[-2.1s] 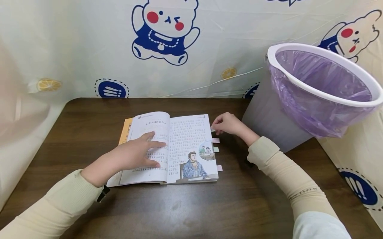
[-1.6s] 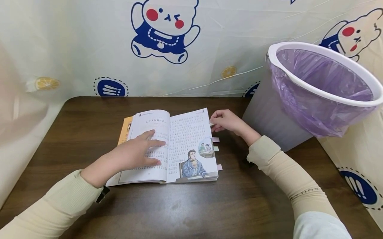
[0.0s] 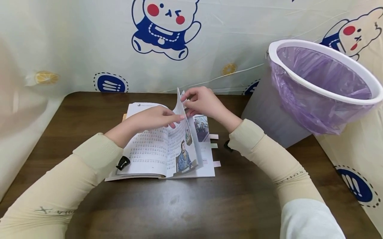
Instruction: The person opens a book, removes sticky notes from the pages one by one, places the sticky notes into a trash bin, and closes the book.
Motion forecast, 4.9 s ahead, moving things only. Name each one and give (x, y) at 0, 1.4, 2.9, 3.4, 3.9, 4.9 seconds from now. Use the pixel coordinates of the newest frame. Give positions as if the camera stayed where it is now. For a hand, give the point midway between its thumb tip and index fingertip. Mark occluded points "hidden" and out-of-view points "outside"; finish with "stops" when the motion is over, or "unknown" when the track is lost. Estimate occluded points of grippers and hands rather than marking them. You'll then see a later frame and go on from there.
left hand: (174, 121) (143, 108) (137, 128) (146, 133) (156, 141) (158, 155)
right hand: (177, 103) (198, 119) (192, 137) (182, 144) (180, 154) (182, 156)

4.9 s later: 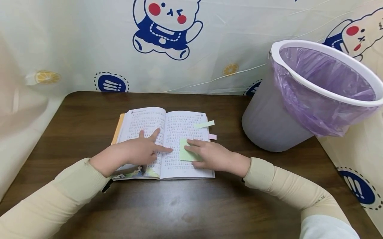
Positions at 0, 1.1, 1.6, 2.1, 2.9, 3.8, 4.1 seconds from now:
green square sticky note: (188, 151) (192, 145) (196, 144) (202, 136) (209, 121) (223, 98) (233, 87)
left hand: (159, 155) (164, 164) stops
right hand: (183, 157) (197, 153) (202, 148) (209, 142) (215, 131) (232, 109) (242, 100)

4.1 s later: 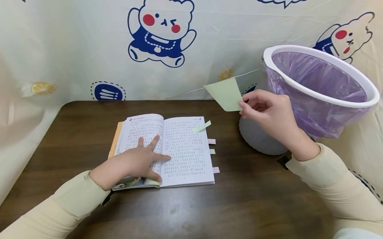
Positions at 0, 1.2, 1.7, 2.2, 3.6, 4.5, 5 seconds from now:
green square sticky note: (226, 94) (319, 48) (332, 59) (322, 67) hidden hidden hidden
right hand: (236, 105) (332, 58) (344, 65) (331, 68) (332, 63) (236, 90) (206, 112)

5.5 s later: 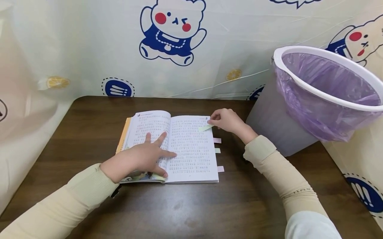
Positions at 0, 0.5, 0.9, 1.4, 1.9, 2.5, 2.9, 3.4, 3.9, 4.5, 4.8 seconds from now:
narrow green sticky tab: (206, 127) (205, 131) (207, 132) (207, 131) (209, 131) (213, 125) (216, 122) (224, 120) (232, 118) (252, 108) (256, 96)
right hand: (204, 122) (200, 129) (202, 130) (202, 130) (203, 130) (209, 124) (213, 123) (221, 120) (231, 118) (253, 109) (256, 97)

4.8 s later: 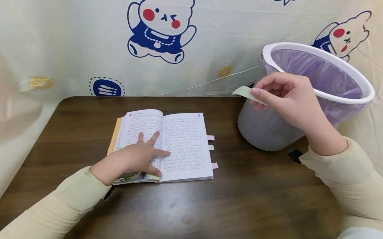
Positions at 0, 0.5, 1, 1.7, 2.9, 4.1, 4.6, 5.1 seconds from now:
narrow green sticky tab: (247, 93) (276, 72) (298, 72) (322, 71) hidden hidden hidden hidden
right hand: (247, 94) (274, 72) unknown

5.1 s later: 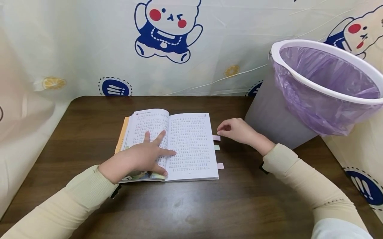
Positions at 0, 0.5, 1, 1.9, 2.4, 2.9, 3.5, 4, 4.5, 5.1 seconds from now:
narrow pink sticky tab: (217, 138) (217, 136) (217, 134) (215, 128) (209, 121) (199, 115) (179, 111) (182, 112) (201, 118) (206, 126)
left hand: (167, 166) (167, 166) (166, 165) (164, 165) (160, 156) (156, 137) (167, 133) (165, 134) (144, 121) (127, 134)
right hand: (213, 133) (209, 138) (209, 138) (206, 131) (199, 125) (188, 119) (171, 115) (174, 117) (191, 123) (196, 128)

